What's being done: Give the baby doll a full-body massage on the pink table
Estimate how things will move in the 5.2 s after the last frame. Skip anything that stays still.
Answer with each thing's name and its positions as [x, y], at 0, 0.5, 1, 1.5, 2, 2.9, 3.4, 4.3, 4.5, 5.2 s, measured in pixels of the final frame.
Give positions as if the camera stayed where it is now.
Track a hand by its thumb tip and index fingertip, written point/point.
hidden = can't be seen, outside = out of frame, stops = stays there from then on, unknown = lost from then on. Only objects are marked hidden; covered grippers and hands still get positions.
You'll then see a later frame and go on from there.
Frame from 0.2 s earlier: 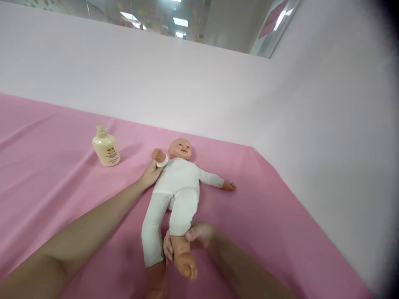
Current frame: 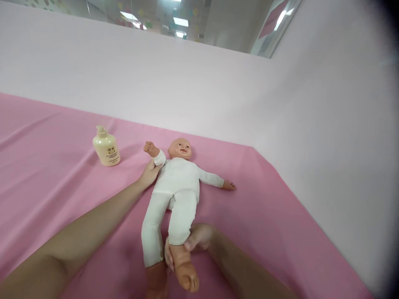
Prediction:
left hand: [162, 163]/[163, 159] [169, 171]/[173, 162] [161, 161]/[163, 156] [169, 171]/[173, 162] [162, 162]/[164, 157] [165, 165]/[166, 159] [167, 168]/[170, 162] [165, 164]/[166, 160] [168, 169]/[171, 162] [164, 164]/[166, 160]
right hand: [191, 246]/[177, 259] [194, 193]/[182, 211] [189, 242]/[175, 255] [195, 192]/[182, 211] [194, 235]/[176, 252] [191, 236]/[176, 248] [196, 197]/[185, 211] [205, 212]/[188, 226] [191, 200]/[178, 208] [204, 233]/[184, 249]

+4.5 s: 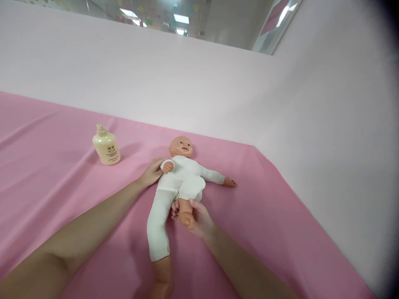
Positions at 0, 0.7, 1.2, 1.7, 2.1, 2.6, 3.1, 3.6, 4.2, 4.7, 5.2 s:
baby doll with white cloth body: [179, 184] [179, 184] [179, 184] [179, 185] [179, 184] [179, 184] [179, 185] [178, 185] [180, 188] [181, 190] [180, 193]
left hand: [169, 167]/[171, 160] [165, 163]/[167, 159] [169, 168]/[171, 160] [166, 165]/[169, 161] [166, 167]/[169, 161] [161, 163]/[159, 162] [165, 168]/[164, 167] [165, 176]/[168, 171] unknown
right hand: [191, 199]/[179, 207] [204, 232]/[185, 247] [193, 205]/[179, 219] [207, 216]/[191, 239] [194, 199]/[179, 213] [205, 188]/[180, 197] [193, 198]/[178, 200] [186, 206]/[175, 217] unknown

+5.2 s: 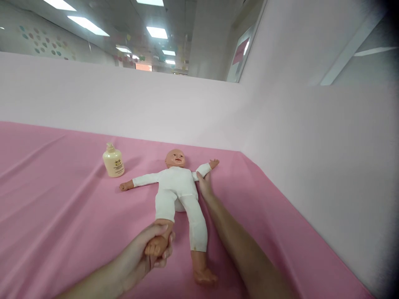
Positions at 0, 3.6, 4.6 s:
left hand: [168, 224]/[168, 233] [163, 209]/[175, 213] [179, 228]/[187, 233]

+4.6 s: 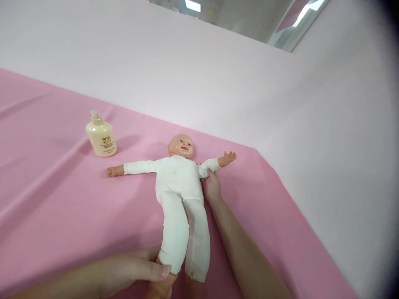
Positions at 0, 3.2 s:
left hand: [170, 269]/[182, 267] [112, 267]/outside

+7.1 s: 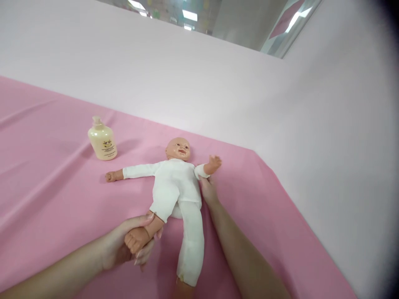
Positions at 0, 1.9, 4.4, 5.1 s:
left hand: [159, 210]/[161, 232] [155, 209]/[160, 227] [153, 279]/[153, 282] [159, 246]/[168, 251]
right hand: [198, 173]/[197, 167] [194, 176]/[198, 165] [198, 175]/[198, 166] [215, 167]/[213, 158]

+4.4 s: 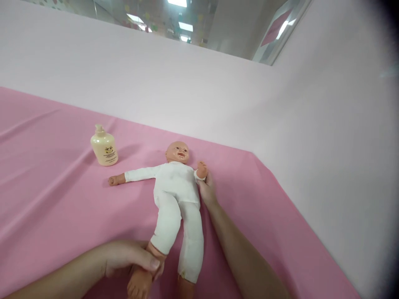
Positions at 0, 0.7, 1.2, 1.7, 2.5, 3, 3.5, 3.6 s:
left hand: [155, 275]/[155, 280] [160, 244]/[169, 251] [156, 197]/[153, 187] [216, 172]/[209, 171] [209, 177]/[210, 164] [208, 173]/[210, 169] [211, 174]/[208, 174] [210, 172]/[208, 174]
right hand: [196, 177]/[197, 168] [213, 169]/[211, 160] [211, 170]/[214, 161] [209, 171]/[201, 167] [206, 171]/[206, 165] [212, 170]/[202, 169] [209, 172]/[199, 170] [206, 172]/[199, 170]

